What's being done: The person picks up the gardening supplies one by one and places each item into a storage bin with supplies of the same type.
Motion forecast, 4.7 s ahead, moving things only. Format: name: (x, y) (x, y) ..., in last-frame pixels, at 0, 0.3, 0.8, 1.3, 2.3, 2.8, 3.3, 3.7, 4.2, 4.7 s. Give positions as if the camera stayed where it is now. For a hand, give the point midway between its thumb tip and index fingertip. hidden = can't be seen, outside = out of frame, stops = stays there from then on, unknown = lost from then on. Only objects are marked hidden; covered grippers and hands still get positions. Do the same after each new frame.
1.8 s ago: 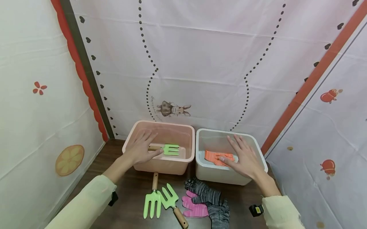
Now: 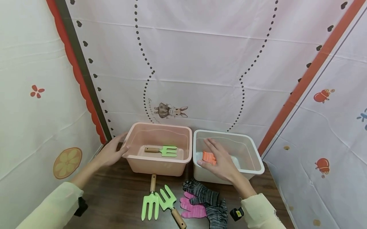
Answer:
left hand: (125, 140) (120, 141) (120, 143) (118, 145) (121, 147) stops
right hand: (199, 151) (195, 153) (187, 157) (175, 160) (159, 175) (157, 179) (158, 187) (161, 194) (163, 205) (167, 212)

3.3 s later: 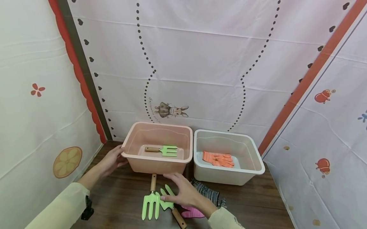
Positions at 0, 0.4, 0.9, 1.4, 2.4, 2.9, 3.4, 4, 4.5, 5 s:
right hand: (159, 186) (162, 194) (164, 204) (168, 212) (170, 214) (171, 216) (172, 216) (173, 217) (172, 217) (174, 214)

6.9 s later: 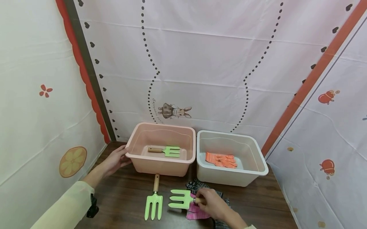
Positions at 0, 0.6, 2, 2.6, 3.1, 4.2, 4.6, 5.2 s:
green hand fork with wooden handle: (190, 200) (190, 196) (188, 190) (186, 187) (185, 184) (182, 178) (181, 176) (180, 171)
right hand: (194, 204) (193, 200) (191, 194) (191, 190) (188, 187) (186, 182) (185, 179) (183, 175)

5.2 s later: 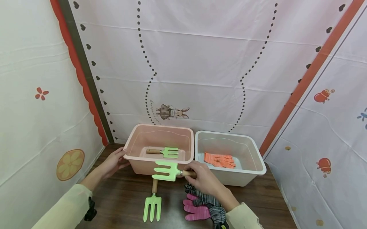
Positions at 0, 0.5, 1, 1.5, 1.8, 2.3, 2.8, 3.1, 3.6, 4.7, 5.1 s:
green hand fork with wooden handle: (178, 172) (177, 169) (174, 164) (176, 159) (175, 157) (173, 153) (172, 149) (171, 148) (169, 148) (168, 151) (168, 152)
right hand: (181, 175) (180, 173) (177, 168) (178, 162) (177, 160) (175, 155) (174, 152) (173, 151) (170, 151) (168, 154) (168, 154)

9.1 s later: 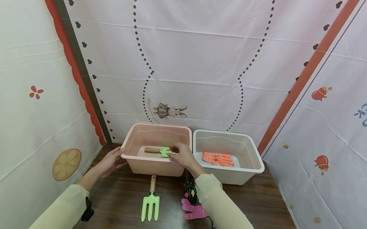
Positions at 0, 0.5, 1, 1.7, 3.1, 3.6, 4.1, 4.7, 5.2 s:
right hand: (166, 153) (165, 152) (162, 153) (156, 158) (148, 181) (148, 185) (147, 189) (150, 190) (153, 192)

